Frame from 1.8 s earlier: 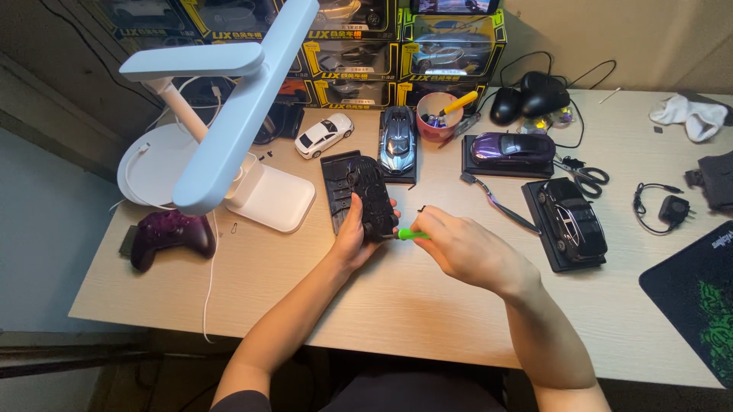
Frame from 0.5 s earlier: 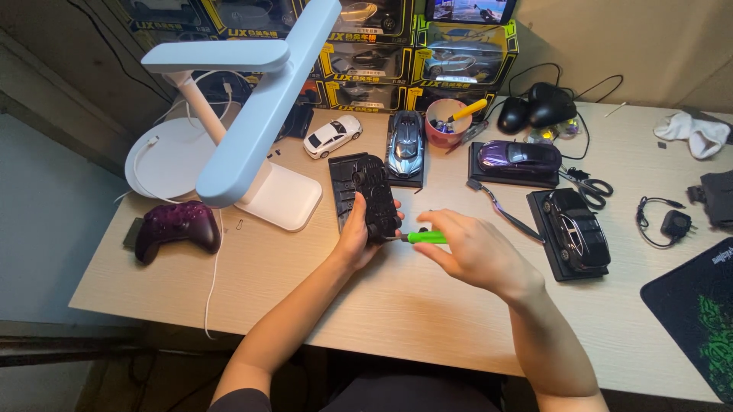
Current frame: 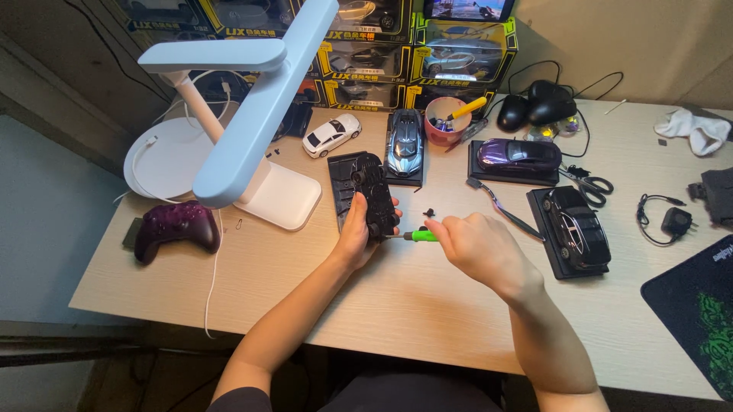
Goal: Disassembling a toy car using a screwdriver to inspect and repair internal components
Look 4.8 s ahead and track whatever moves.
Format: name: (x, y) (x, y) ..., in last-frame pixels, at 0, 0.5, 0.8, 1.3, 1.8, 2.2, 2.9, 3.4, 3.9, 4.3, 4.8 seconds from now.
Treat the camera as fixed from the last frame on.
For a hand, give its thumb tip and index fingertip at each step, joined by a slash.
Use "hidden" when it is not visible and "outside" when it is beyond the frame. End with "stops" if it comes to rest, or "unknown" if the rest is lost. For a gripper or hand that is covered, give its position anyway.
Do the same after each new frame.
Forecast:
green-handled screwdriver: (420, 236) (419, 239) (419, 235) (416, 237) (418, 240) (419, 244) (447, 190) stops
black toy car chassis: (379, 198) (380, 199) (380, 198) (380, 199) (380, 201) (382, 202) (394, 216) stops
left hand: (360, 192)/(380, 191) (364, 192)/(379, 191) (362, 191)/(377, 189) (362, 191)/(378, 191) (360, 189)/(388, 197) (358, 190)/(397, 202) (382, 207)/(400, 203) stops
right hand: (431, 226)/(453, 239) (432, 240)/(443, 242) (428, 229)/(447, 239) (430, 246)/(427, 230) (424, 242)/(430, 226) (422, 251)/(430, 243) (461, 194)/(459, 188) (463, 195)/(463, 190) (462, 194)/(462, 189) (465, 199)/(464, 191) (467, 195)/(467, 196)

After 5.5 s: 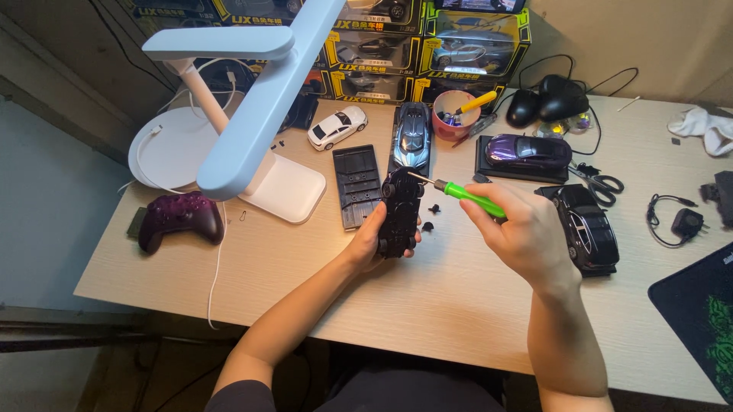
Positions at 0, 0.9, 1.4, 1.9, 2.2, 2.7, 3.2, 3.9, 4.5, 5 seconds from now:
green-handled screwdriver: (455, 190) (464, 196) (470, 203) (466, 195) (466, 195) (469, 198) (465, 197) stops
black toy car chassis: (401, 214) (415, 226) (425, 240) (419, 236) stops
blue toy car body shell: hidden (403, 218) (413, 236) (408, 233) stops
left hand: (387, 203)/(408, 198) (406, 215)/(421, 208) (416, 222)/(431, 227) (407, 214)/(433, 240) (408, 214)/(432, 239) (410, 217)/(432, 237) (409, 216)/(431, 236) (412, 219)/(424, 225) (409, 216)/(432, 235) (407, 213)/(432, 237)
right hand: (468, 197)/(466, 192) (469, 203)/(474, 203) (470, 206)/(472, 195) (477, 182)/(486, 182) (478, 184)/(492, 173) (483, 187)/(487, 181) (477, 203)/(481, 177) (476, 194)/(479, 169) (471, 181)/(482, 170) (470, 202)/(480, 168)

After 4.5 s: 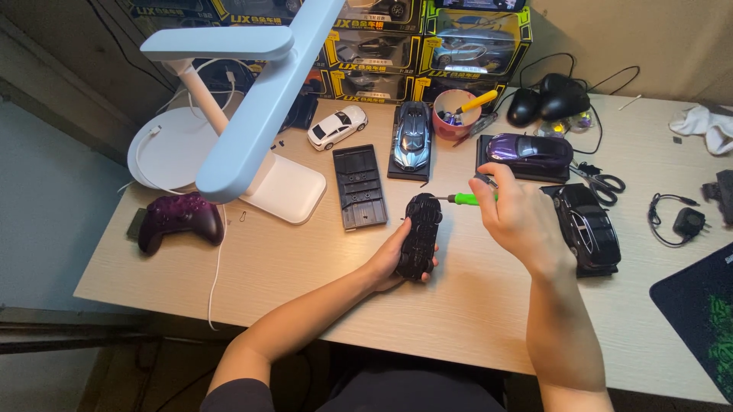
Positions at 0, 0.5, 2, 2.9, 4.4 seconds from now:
green-handled screwdriver: (467, 199) (465, 196) (468, 192) (458, 200) (358, 210)
right hand: (474, 183)/(485, 171) (473, 203)/(483, 169) (481, 180)/(483, 167) (444, 201)/(443, 198) (372, 214)/(368, 210)

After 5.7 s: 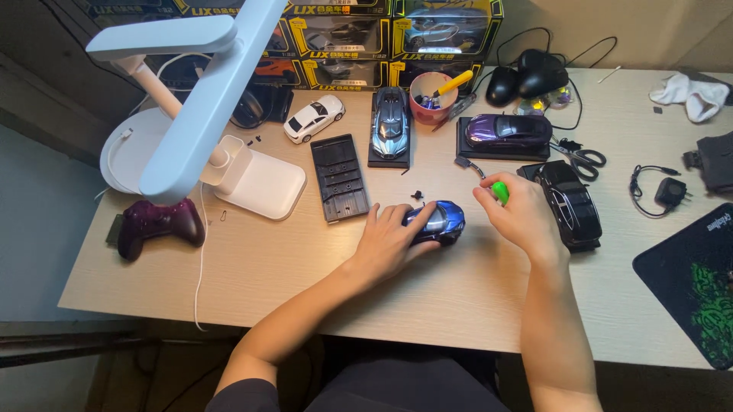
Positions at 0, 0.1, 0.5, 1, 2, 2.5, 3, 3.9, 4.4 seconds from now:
green-handled screwdriver: (502, 192) (501, 193) (503, 196) (501, 197) (446, 232) (432, 228) (430, 237) (427, 214) (436, 216)
black toy car chassis: (431, 232) (421, 234) (421, 234) (421, 234) (413, 237) (403, 238) stops
blue toy car body shell: (428, 222) (418, 216) (318, 237) (290, 247) stops
left hand: (436, 244)/(434, 203) (427, 237)/(422, 195) (330, 259)/(321, 219) (305, 264)/(283, 226) (415, 257)/(408, 213) (411, 256)/(404, 216) (411, 255)/(401, 216) (410, 255)/(403, 217) (410, 256)/(400, 209)
right hand: (479, 189)/(482, 186) (478, 190)/(482, 187) (484, 191)/(485, 190) (484, 194)/(485, 193) (423, 249)/(418, 226) (423, 247)/(421, 228) (421, 248)/(412, 226) (421, 252)/(412, 216) (429, 243)/(425, 217)

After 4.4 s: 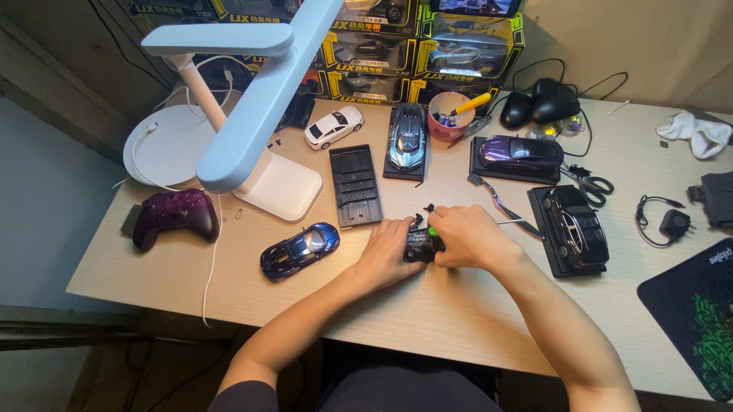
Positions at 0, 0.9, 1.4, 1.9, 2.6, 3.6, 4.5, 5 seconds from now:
green-handled screwdriver: (451, 229) (497, 212) (502, 215) (486, 217) stops
black toy car chassis: (418, 246) (427, 257) (429, 256) (429, 256) (410, 234) (397, 204) stops
black toy car interior insert: (426, 238) (465, 206) (457, 203) stops
purple-gray toothbrush: (504, 207) (504, 207) (504, 207) (517, 199) (536, 174) (396, 291) (372, 280) (414, 260)
left hand: (421, 267)/(414, 220) (430, 293)/(408, 246) (445, 281)/(409, 251) (425, 281)/(410, 249) (420, 230)/(414, 228) (361, 186)/(399, 186) (353, 186)/(396, 183) (355, 187)/(394, 183)
right hand: (442, 255)/(439, 229) (456, 223)/(480, 201) (493, 223)/(494, 210) (513, 204)/(506, 200) (512, 203)/(524, 193) (378, 289)/(376, 283) (367, 277)/(372, 277) (400, 257)/(397, 253)

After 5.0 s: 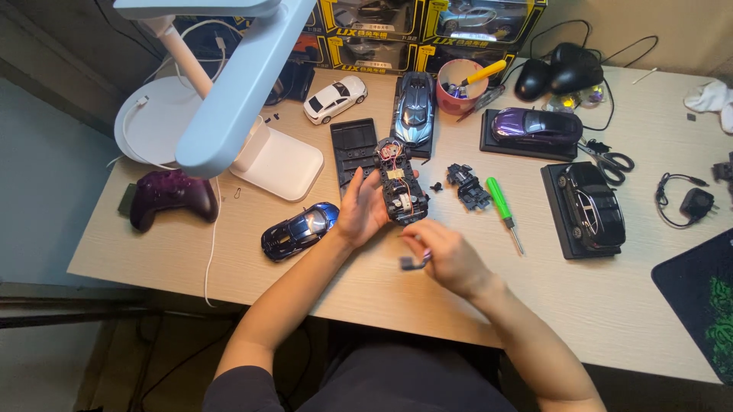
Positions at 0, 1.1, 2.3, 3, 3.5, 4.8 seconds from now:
black toy car chassis: (401, 182) (405, 184) (404, 192) (407, 201) stops
purple-gray toothbrush: (426, 260) (443, 218) (460, 203) (449, 206) (454, 196) (453, 198)
left hand: (359, 166)/(400, 161) (368, 175)/(401, 163) (436, 230)/(397, 178) (421, 240)/(412, 187) (422, 238)/(416, 188) (421, 244)/(421, 190)
right hand: (406, 240)/(403, 236) (433, 213)/(434, 213) (440, 199)/(453, 181) (456, 204)/(454, 185) (451, 201)/(441, 186) (448, 202)/(441, 199)

